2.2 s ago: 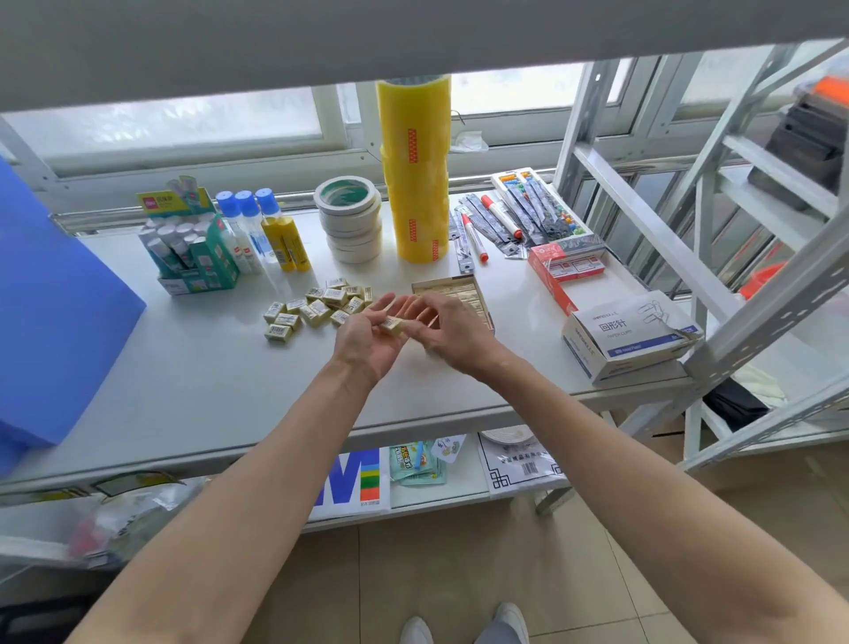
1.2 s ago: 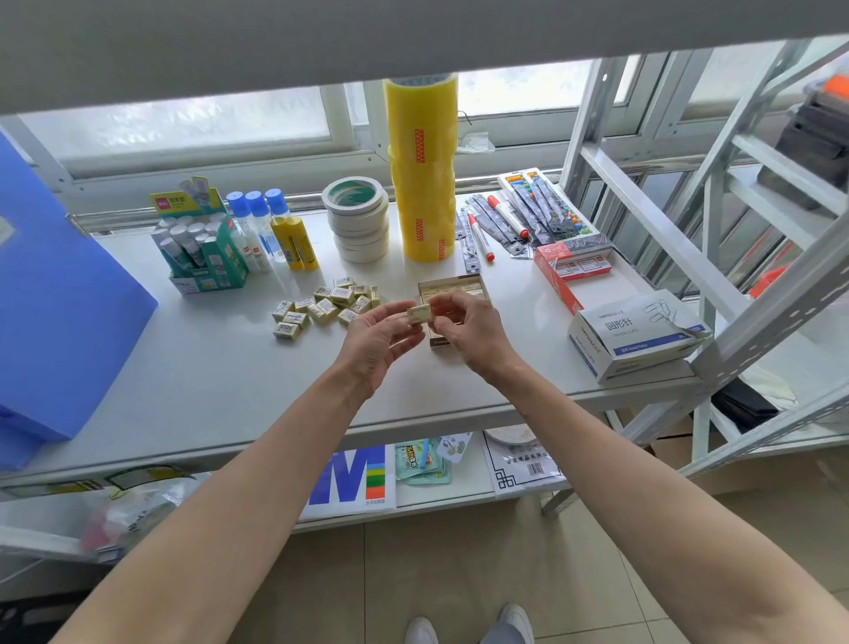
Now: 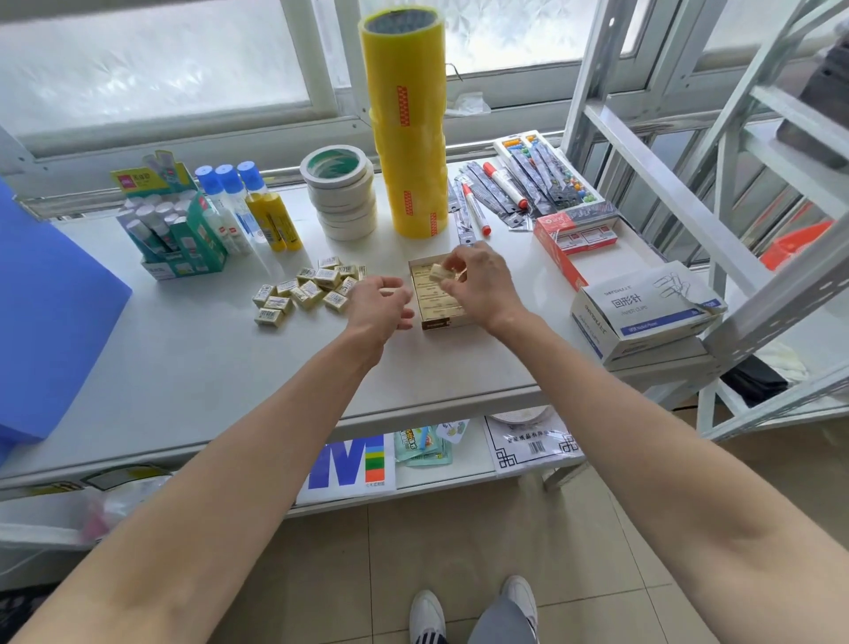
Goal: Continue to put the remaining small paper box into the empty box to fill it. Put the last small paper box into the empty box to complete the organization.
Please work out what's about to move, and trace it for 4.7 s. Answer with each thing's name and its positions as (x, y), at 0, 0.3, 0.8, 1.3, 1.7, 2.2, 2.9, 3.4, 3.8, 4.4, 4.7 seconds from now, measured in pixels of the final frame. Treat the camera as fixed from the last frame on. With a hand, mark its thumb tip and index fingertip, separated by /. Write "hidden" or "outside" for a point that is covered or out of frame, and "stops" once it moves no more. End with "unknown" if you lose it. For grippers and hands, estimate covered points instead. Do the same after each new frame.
small beige paper box: (440, 274) (424, 268) stops
handful of small beige paper boxes: (285, 300) (285, 300) (285, 300) (290, 295) (297, 302) (304, 310) (314, 312) (315, 313) (296, 315) (320, 312) (354, 319)
small beige paper box: hidden hidden hidden hidden hidden hidden hidden hidden hidden (361, 281) (403, 282)
left hand: (407, 288)/(400, 285) (423, 304)/(408, 289) (419, 311)/(414, 293) (311, 306)/(289, 287) (318, 309)/(284, 267) (313, 321)/(296, 300) (317, 326)/(298, 306) (310, 315)/(299, 301) (279, 289)/(290, 286) (323, 279)/(324, 277) (370, 286)/(367, 285)
right hand: (436, 279)/(445, 271) (427, 275)/(427, 264) (436, 270)/(427, 269) (359, 293)/(350, 271) (319, 307)/(310, 275) (320, 318)/(311, 298) (325, 320)/(329, 299) (323, 314)/(326, 300) (296, 306)/(297, 289) (370, 265)/(350, 274) (413, 276)/(393, 264)

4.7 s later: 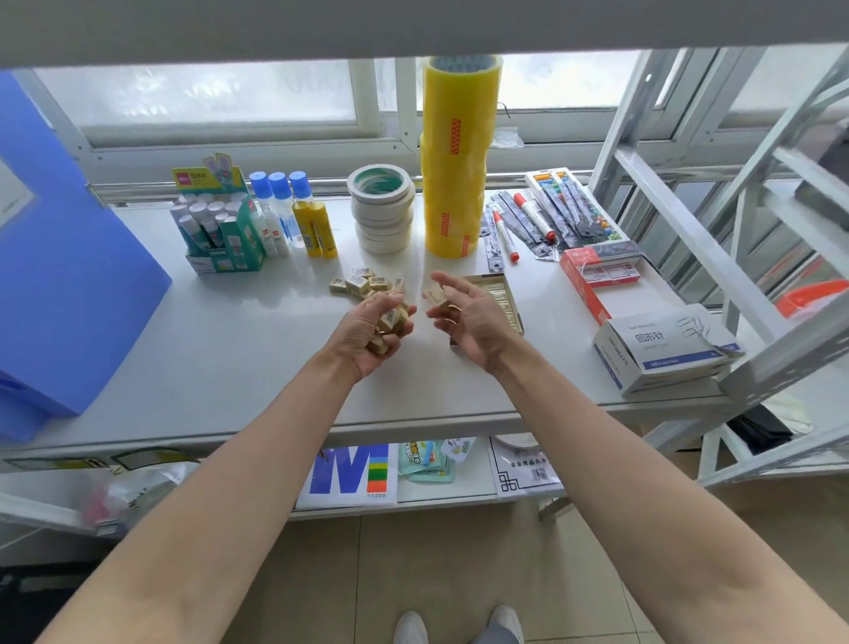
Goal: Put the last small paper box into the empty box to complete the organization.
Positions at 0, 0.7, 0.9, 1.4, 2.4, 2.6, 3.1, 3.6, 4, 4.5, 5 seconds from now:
handful of small beige paper boxes: (387, 328) (432, 321) (420, 304) (430, 306) (423, 322) (422, 327) (442, 333) (445, 324) (431, 312) (434, 313) (426, 309)
small beige paper box: (436, 297) (463, 297) (484, 286) (470, 283) hidden hidden (474, 282) stops
small beige paper box: hidden hidden hidden hidden (442, 309) (456, 305) (478, 310) (478, 313) (498, 282) stops
left hand: (406, 299)/(402, 298) (458, 296)/(448, 304) (447, 295)/(432, 301) (449, 310)/(440, 306) (431, 296)/(441, 310) (434, 299)/(448, 312) (468, 308)/(465, 320) (469, 306)/(462, 316) (452, 313)/(442, 304) (449, 316)/(440, 302) (446, 309)/(438, 305)
right hand: (447, 293)/(429, 281) (458, 308)/(459, 290) (478, 293)/(484, 281) (483, 287)/(475, 272) (436, 310)/(437, 297) (458, 305)/(455, 297) (480, 306)/(488, 308) (477, 325)/(482, 309) (505, 287)/(505, 278) (508, 285)/(503, 272) (499, 281)/(503, 273)

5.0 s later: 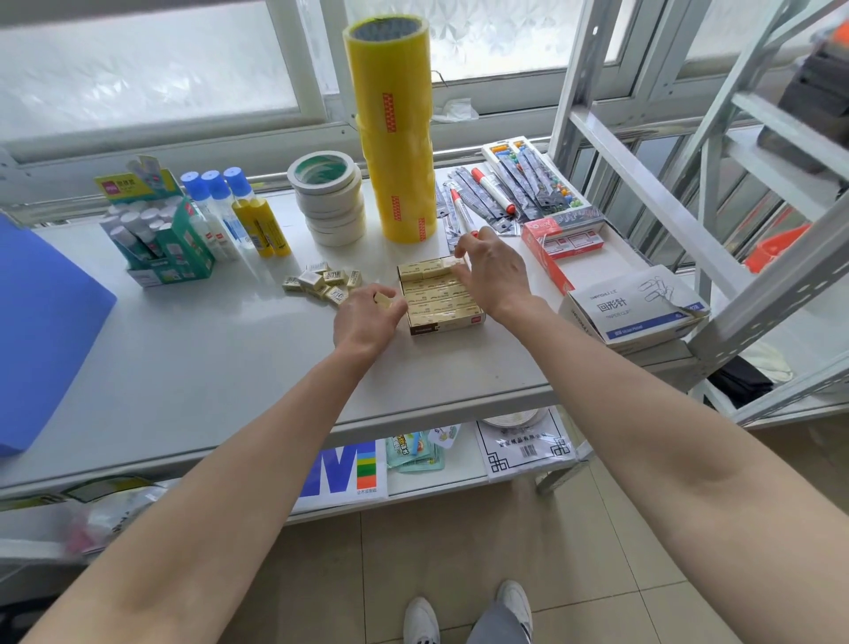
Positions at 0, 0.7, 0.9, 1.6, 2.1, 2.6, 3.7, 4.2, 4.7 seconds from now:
handful of small beige paper boxes: (383, 300) (364, 314) (361, 312) (371, 327) (375, 307) (390, 309) (382, 330) hidden hidden
small beige paper box: hidden hidden (380, 303) (403, 306) (408, 293) (413, 283) hidden hidden hidden
small beige paper box: hidden hidden hidden hidden hidden hidden (390, 320) (418, 296) (423, 302)
left hand: (403, 298)/(396, 294) (364, 279)/(376, 293) (359, 280)/(370, 294) (401, 302)/(397, 309) (401, 300)/(398, 306) (411, 311)/(403, 303) (374, 271)/(413, 300) (404, 291)/(407, 308) (415, 295)/(414, 307)
right hand: (456, 263)/(461, 254) (373, 317)/(378, 318) (386, 307)/(384, 305) (408, 293)/(401, 277) (408, 298)/(416, 291) (436, 288)/(423, 279) (375, 295)/(383, 303) (426, 288)/(420, 288) (424, 314)/(428, 298)

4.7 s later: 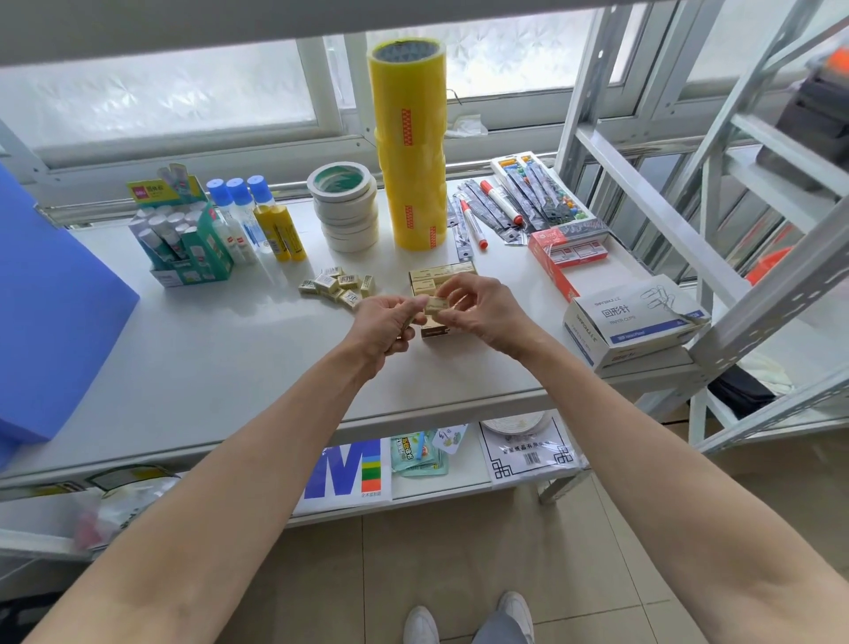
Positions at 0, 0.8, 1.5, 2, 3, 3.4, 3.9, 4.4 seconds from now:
small beige paper box: (434, 305) (443, 283) (444, 282) hidden hidden (445, 282) stops
small beige paper box: hidden hidden hidden (389, 318) (432, 299) (472, 282) stops
left hand: (426, 298)/(425, 310) (422, 319)/(413, 307) (423, 318)/(415, 314) (376, 284)/(406, 308) (421, 301)/(424, 312) (423, 304)/(408, 301) (423, 318)/(413, 306) (418, 305)/(411, 311)
right hand: (435, 316)/(439, 301) (453, 290)/(453, 285) (458, 287)/(450, 284) (391, 304)/(392, 313) (434, 304)/(434, 294) (470, 288)/(476, 277) (472, 287)/(468, 270) (472, 276)/(471, 276)

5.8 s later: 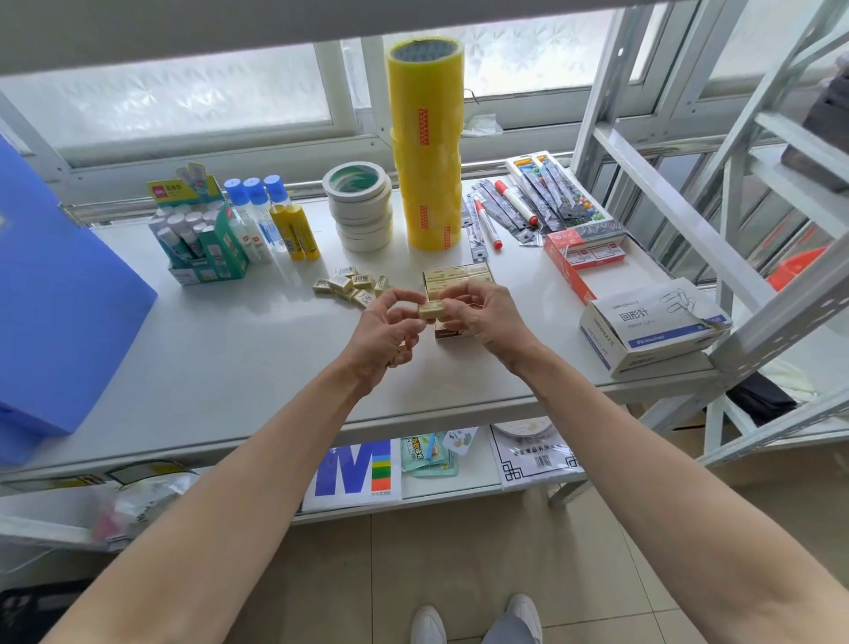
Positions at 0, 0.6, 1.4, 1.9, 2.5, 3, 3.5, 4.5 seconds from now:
small beige paper box: (431, 311) (447, 298) (440, 301) hidden hidden hidden (440, 298) (440, 298)
small beige paper box: hidden hidden hidden (395, 325) (436, 316) (460, 300) stops
left hand: (423, 326)/(425, 305) (432, 306)/(424, 304) (423, 298)/(422, 305) (406, 300)/(404, 281) (430, 308)/(431, 314) (433, 303)/(430, 304) (436, 322)/(426, 312) (354, 296)/(354, 257)
right hand: (444, 305)/(441, 300) (447, 309)/(454, 297) (442, 297)/(444, 294) (400, 315)/(408, 319) (441, 301)/(438, 291) (458, 305)/(464, 293) (472, 303)/(473, 293) (359, 302)/(376, 268)

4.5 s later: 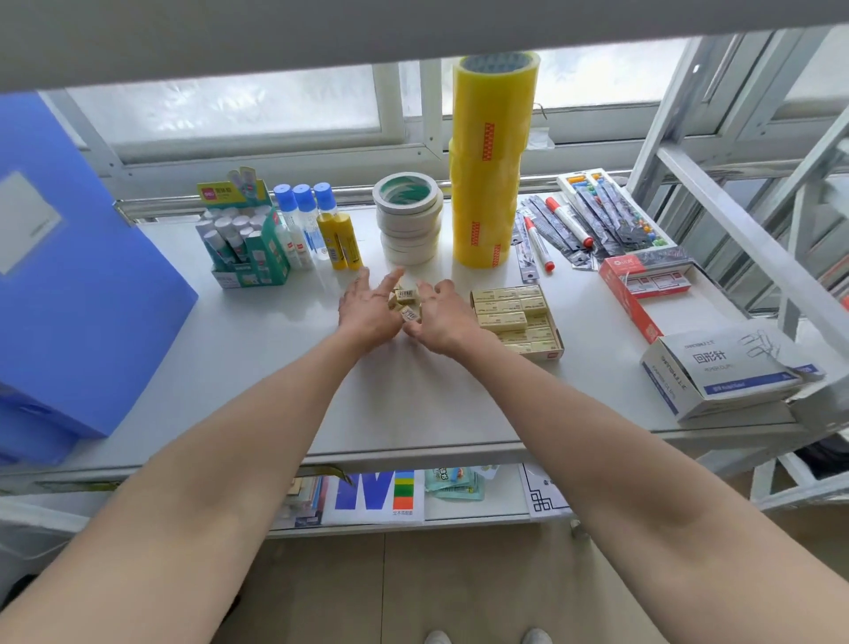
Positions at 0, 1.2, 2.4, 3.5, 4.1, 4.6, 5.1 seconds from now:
handful of small beige paper boxes: (405, 304) (391, 320) (433, 360) (479, 356) (482, 349) (485, 341) (462, 334)
small beige paper box: hidden hidden (475, 323) (514, 321) (514, 326) (524, 322) (537, 316)
left hand: (397, 312)/(398, 270) (394, 316)/(382, 313) (453, 314)/(459, 326) (508, 324)/(505, 329) (510, 306)/(511, 325) (511, 300)/(506, 323) (485, 338)/(481, 337)
right hand: (403, 319)/(422, 284) (395, 336)/(412, 323) (469, 339)/(471, 304) (518, 328)/(518, 317) (510, 333)/(513, 314) (519, 335)/(524, 318) (542, 323)/(536, 306)

